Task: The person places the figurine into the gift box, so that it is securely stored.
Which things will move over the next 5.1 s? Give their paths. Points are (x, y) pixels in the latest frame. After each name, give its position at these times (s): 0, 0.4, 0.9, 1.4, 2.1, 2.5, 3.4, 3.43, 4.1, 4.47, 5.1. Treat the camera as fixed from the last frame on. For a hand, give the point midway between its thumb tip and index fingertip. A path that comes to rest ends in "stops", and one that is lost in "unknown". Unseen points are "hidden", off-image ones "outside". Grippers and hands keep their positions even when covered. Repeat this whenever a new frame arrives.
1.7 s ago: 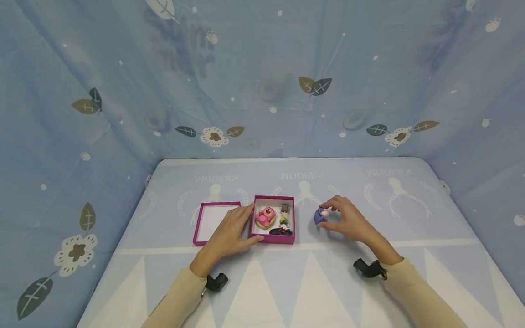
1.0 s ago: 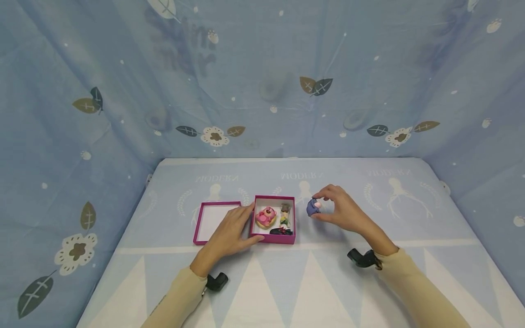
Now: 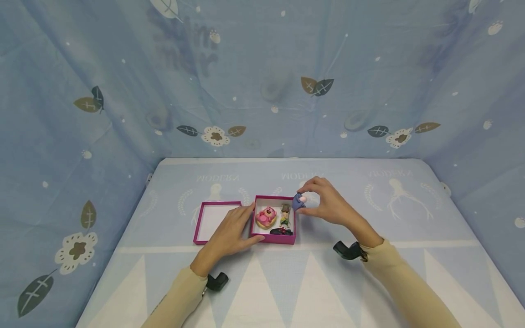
small blue figurine: (299, 201) (290, 205) (282, 213) (274, 219) (270, 223) (269, 223) (268, 225) stops
right hand: (296, 204) (287, 207) (277, 214) (269, 222) (266, 225) stops

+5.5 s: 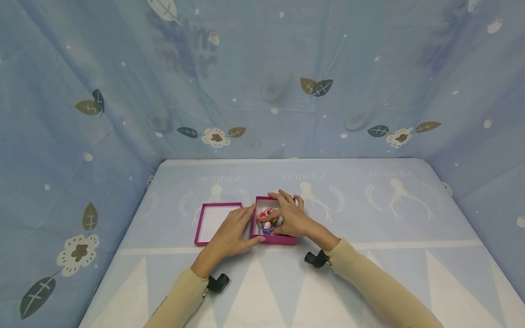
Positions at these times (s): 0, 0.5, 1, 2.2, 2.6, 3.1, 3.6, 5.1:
left hand: (257, 222) (257, 222) (257, 222) (257, 222) (257, 222) (258, 222) (257, 222) (233, 216)

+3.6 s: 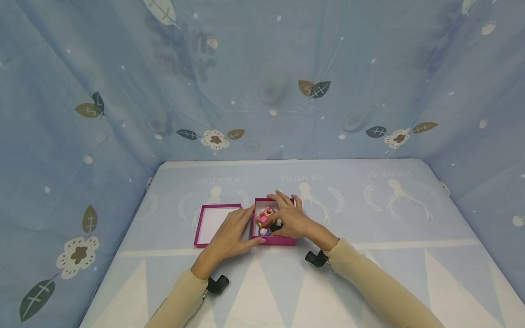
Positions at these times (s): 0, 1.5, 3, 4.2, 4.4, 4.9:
magenta gift box lid: (217, 225) (217, 225) (213, 226) (204, 227) (203, 222) (224, 209)
left hand: (256, 223) (233, 217) (198, 231) (189, 234) (187, 229) (207, 216)
right hand: (266, 232) (261, 216) (225, 238) (220, 232) (220, 227) (241, 216)

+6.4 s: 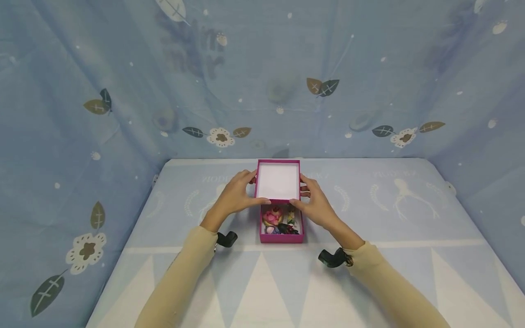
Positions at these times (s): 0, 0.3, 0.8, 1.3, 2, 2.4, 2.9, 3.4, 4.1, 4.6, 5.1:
magenta gift box lid: (278, 181) (279, 179) (280, 176) (280, 175) (280, 177) (280, 177) (282, 177) (283, 182) (285, 192) (285, 205) (284, 211)
left hand: (262, 188) (261, 187) (261, 183) (259, 185) (257, 189) (256, 188) (256, 179) (260, 186) (262, 199) (263, 213) (262, 218)
right hand: (293, 188) (296, 183) (299, 179) (302, 181) (300, 186) (299, 187) (299, 183) (302, 187) (304, 198) (305, 212) (302, 217)

